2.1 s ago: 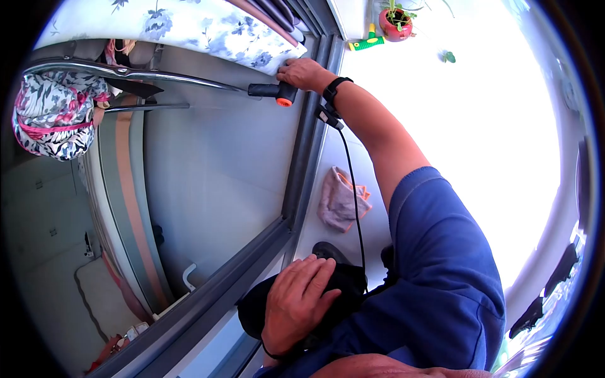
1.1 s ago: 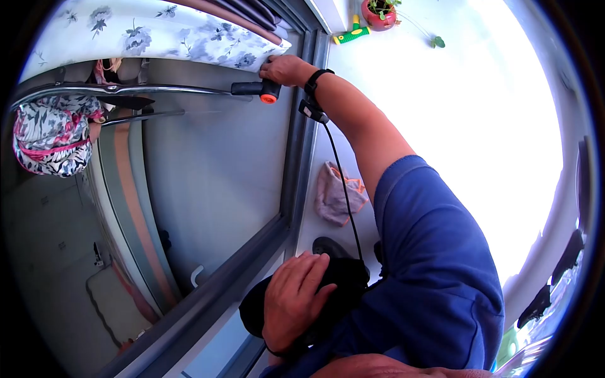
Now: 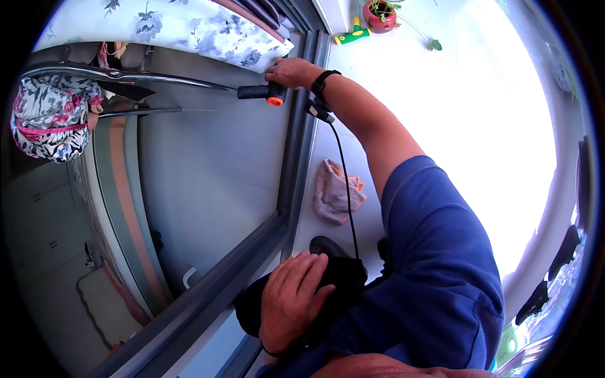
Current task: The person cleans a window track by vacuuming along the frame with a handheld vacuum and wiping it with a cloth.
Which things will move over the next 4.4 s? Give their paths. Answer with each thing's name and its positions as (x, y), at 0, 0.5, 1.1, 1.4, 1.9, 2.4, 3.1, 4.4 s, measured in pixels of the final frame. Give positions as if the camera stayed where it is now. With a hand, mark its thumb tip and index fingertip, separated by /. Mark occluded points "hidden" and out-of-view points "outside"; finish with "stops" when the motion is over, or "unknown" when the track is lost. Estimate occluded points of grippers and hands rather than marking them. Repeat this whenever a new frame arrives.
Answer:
black handheld vacuum with yellow band and orange cap: (274, 93) (269, 83) (280, 107) (286, 109) (271, 71) (251, 111) (267, 110) (286, 93)
left hand: (331, 286)/(324, 258) (324, 287)/(315, 257) (309, 279)/(302, 243) (284, 252)/(273, 216) (314, 267)/(302, 237) (278, 298)/(263, 252) (332, 198)/(318, 181) (329, 196)/(321, 187)
right hand: (286, 79)/(272, 77) (277, 72)/(261, 73) (290, 92)/(271, 92) (295, 99)/(277, 98) (270, 88)/(268, 68) (249, 119)/(244, 101) (266, 121)/(267, 114) (295, 92)/(289, 85)

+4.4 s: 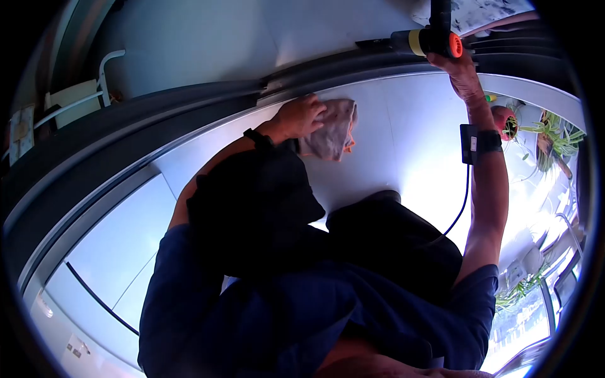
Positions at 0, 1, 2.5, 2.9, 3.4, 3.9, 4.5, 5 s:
black handheld vacuum with yellow band and orange cap: (421, 42) (397, 18) (274, 25) (257, 32) (269, 26) (284, 34) (284, 25) (287, 25)
left hand: (320, 127)/(323, 111) (335, 116)/(332, 106) stops
right hand: (430, 57)/(430, 41) (413, 31)/outside (284, 24)/(284, 5) (261, 26)/(263, 10) (275, 17)/(275, 1) (290, 25)/(294, 11) (285, 21)/(294, 4) (292, 15)/(297, 5)

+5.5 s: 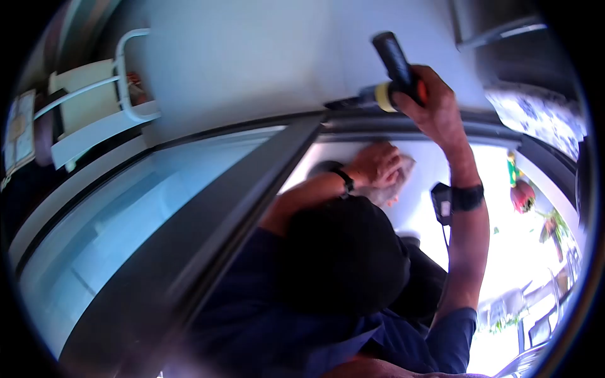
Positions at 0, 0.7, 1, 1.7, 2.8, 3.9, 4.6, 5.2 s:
black handheld vacuum with yellow band and orange cap: (388, 95) (299, 84) (270, 93) (449, 90) (396, 169) (375, 185) (354, 190) (351, 179)
left hand: (397, 173)/(398, 163) (394, 175)/(394, 164) (393, 177)/(394, 167) (395, 171)/(395, 163) (400, 176)/(403, 163) (382, 197)/(397, 178) (376, 192)/(390, 173) (373, 192)/(385, 178)
right hand: (399, 94)/(410, 71) (306, 75)/(311, 54) (275, 91)/(280, 68) (465, 93)/(466, 68) (406, 184)/(411, 173) (389, 195)/(385, 188) (368, 200)/(364, 188) (371, 187)/(364, 165)

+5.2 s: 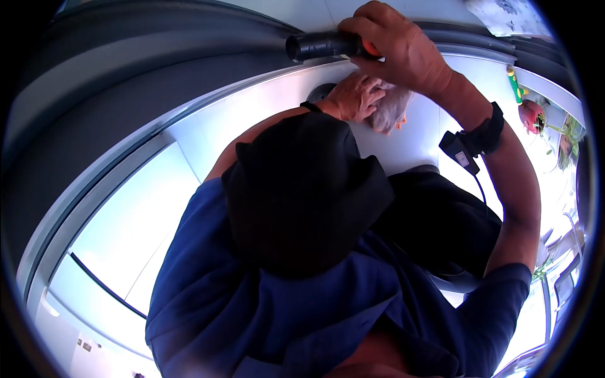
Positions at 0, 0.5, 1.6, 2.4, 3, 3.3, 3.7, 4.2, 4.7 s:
black handheld vacuum with yellow band and orange cap: (342, 45) (355, 48) (349, 41) (374, 31) (384, 38) (394, 36) (370, 38) (365, 45) (404, 41)
left hand: (376, 108)/(386, 91) (376, 107)/(385, 91) (376, 108)/(384, 91) (341, 83)/(342, 68) (338, 73)/(317, 52) (342, 73)/(321, 49) (332, 73)/(312, 53) (331, 76)/(315, 55) (334, 46)/(334, 26)
right hand: (366, 55)/(351, 23) (373, 62)/(364, 32) (369, 55)/(363, 27) (390, 43)/(387, 16) (404, 48)/(398, 23) (414, 49)/(406, 25) (390, 47)/(382, 24) (390, 53)/(382, 30) (414, 50)/(413, 31)

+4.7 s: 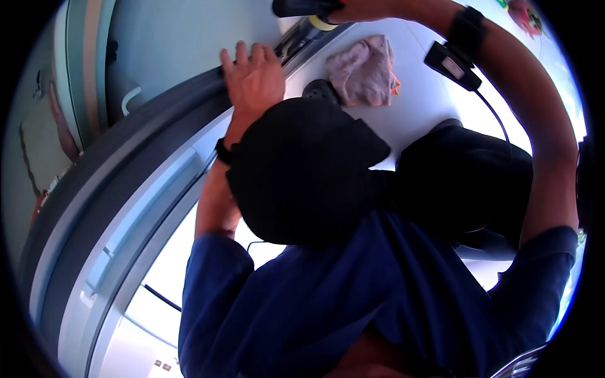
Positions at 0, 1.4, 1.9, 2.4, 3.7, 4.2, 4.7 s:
black handheld vacuum with yellow band and orange cap: (320, 13) (290, 36) outside hidden (285, 38) (281, 36) (279, 33)
left hand: (269, 57)/(260, 41) (252, 70)/(238, 72) (247, 67)/(241, 67) unknown
right hand: (333, 14)/outside (302, 32)/(293, 19) outside unknown

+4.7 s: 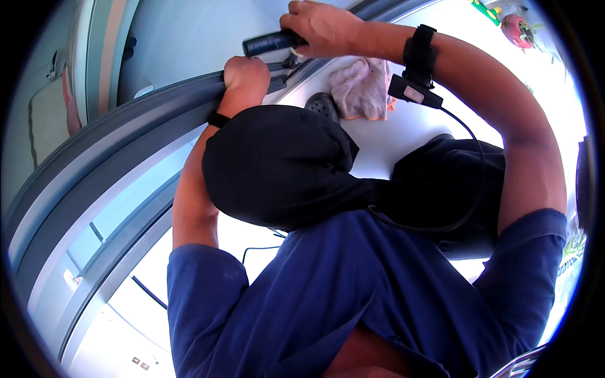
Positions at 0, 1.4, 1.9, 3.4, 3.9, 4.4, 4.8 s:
black handheld vacuum with yellow band and orange cap: (288, 44) (328, 20) outside (501, 86) (501, 74) (534, 130) (544, 129)
gray cloth with orange edge: (361, 89) (361, 89) (361, 89) (387, 19) outside (381, 13) (382, 13)
left hand: (254, 75)/(253, 73) (253, 75)/(249, 75) (333, 76)/(330, 62) (381, 15)/(380, 7) outside (370, 15)/outside (372, 15)/outside
right hand: (301, 44)/(288, 26) (338, 24)/(329, 7) unknown

